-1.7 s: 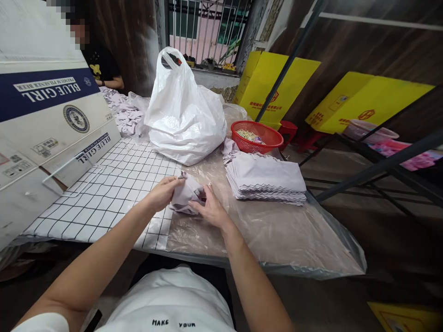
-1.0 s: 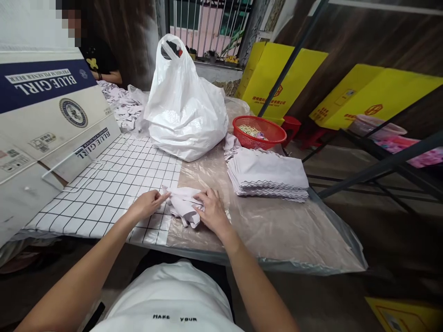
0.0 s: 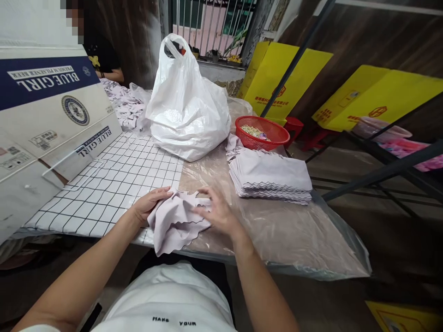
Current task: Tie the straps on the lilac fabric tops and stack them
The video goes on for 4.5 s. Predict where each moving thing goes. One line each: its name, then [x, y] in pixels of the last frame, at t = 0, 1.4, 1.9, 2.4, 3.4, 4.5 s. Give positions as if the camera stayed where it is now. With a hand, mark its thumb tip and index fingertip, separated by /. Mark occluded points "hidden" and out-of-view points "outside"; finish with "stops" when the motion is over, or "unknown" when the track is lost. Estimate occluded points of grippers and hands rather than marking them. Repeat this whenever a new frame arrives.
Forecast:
lilac fabric top with straps: [176, 219] [184, 207] [190, 201] [180, 201] [180, 202] [176, 204]
left hand: [175, 195]/[175, 194] [176, 215]/[181, 214] [151, 228]/[145, 222] [130, 172]/[135, 178] [159, 187]/[155, 197] [154, 190]/[151, 184]
right hand: [192, 204]/[197, 189] [207, 195]/[204, 196] [235, 195]/[228, 201] [241, 192]/[236, 201] [210, 198]/[213, 202] [192, 197]/[197, 199]

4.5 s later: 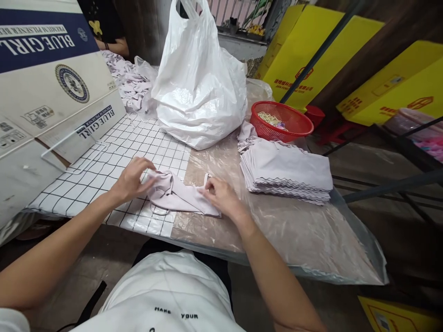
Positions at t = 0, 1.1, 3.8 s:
lilac fabric top with straps: [183, 196] [173, 196] [179, 185]
left hand: [159, 179]/[156, 173] [171, 182]/[168, 183] [163, 159]/[153, 157]
right hand: [200, 189]/[205, 191] [184, 191]/[188, 186] [211, 177]/[217, 177]

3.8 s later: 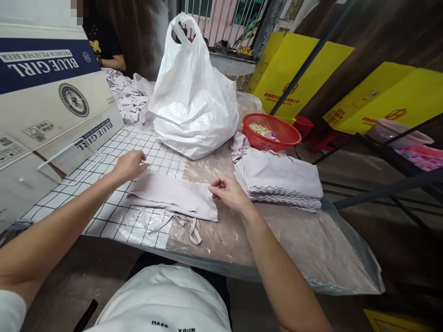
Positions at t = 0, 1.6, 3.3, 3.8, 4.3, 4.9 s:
lilac fabric top with straps: [173, 196] [181, 157] [189, 221] [188, 221] [184, 215] [185, 214]
left hand: [158, 170]/[148, 168] [138, 108]/[129, 105] [206, 196]/[207, 185] [207, 197]/[208, 187] [156, 196]/[160, 184] [150, 217]/[155, 200]
right hand: [204, 187]/[210, 186] [236, 137]/[238, 142] [215, 173]/[213, 175] unknown

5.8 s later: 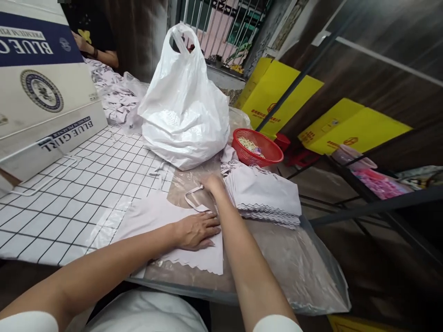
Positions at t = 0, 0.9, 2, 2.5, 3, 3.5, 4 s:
left hand: [214, 245]/[222, 233] [133, 207]/[133, 206] [203, 234]/[207, 233] [202, 240]/[212, 228] [212, 228]/[205, 242] [217, 238]/[211, 239] [215, 255]/[205, 246]

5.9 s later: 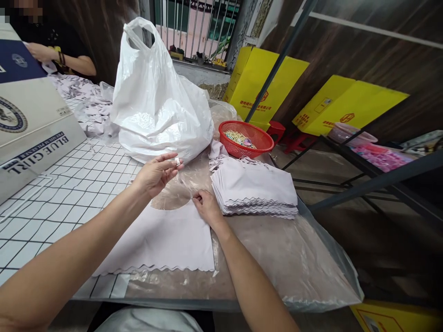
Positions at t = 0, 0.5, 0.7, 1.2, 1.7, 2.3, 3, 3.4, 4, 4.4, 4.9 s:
lilac fabric top with straps: [159, 238] [158, 237] [159, 237] [162, 234] [160, 234] [160, 236] [160, 235] [162, 235] [160, 238] [164, 238] [169, 236]
left hand: [178, 161]/[176, 153] [167, 162]/[167, 154] [145, 172]/[149, 161] [142, 188]/[144, 184] [151, 185]/[145, 186] [156, 186]/[153, 185] [163, 188]/[162, 190] [173, 149]/[174, 148] [178, 203]/[185, 204] [183, 197]/[170, 203] [196, 188]/[185, 193]
right hand: [194, 198]/[192, 200] [194, 198]/[191, 198] [194, 198]/[190, 199] [195, 196]/[190, 198] [194, 197]/[190, 198] [194, 197]/[190, 198] [194, 197]/[191, 198] [194, 197]/[194, 198] [193, 197]/[194, 198] [194, 197]/[195, 199] [196, 188]/[195, 193]

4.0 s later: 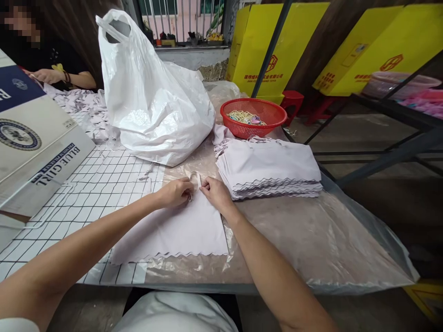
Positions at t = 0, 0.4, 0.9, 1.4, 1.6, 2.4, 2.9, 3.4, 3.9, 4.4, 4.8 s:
left hand: [185, 196]/[192, 196] [189, 189]/[178, 197] [199, 178]/[190, 185] [200, 171]/[190, 178] [199, 171]/[190, 178] [191, 196]/[188, 200] [187, 212]/[184, 214] [187, 211]/[185, 214] [187, 211]/[186, 213] [185, 205]/[185, 211] [187, 211]/[182, 214]
right hand: [201, 188]/[202, 189] [201, 188]/[203, 189] [200, 178]/[200, 183] [194, 189]/[199, 198] [193, 189]/[196, 198] [189, 193]/[196, 195] [187, 203]/[193, 206] [185, 205]/[192, 208] [189, 204]/[195, 207] [186, 205]/[193, 207] [186, 205]/[191, 208]

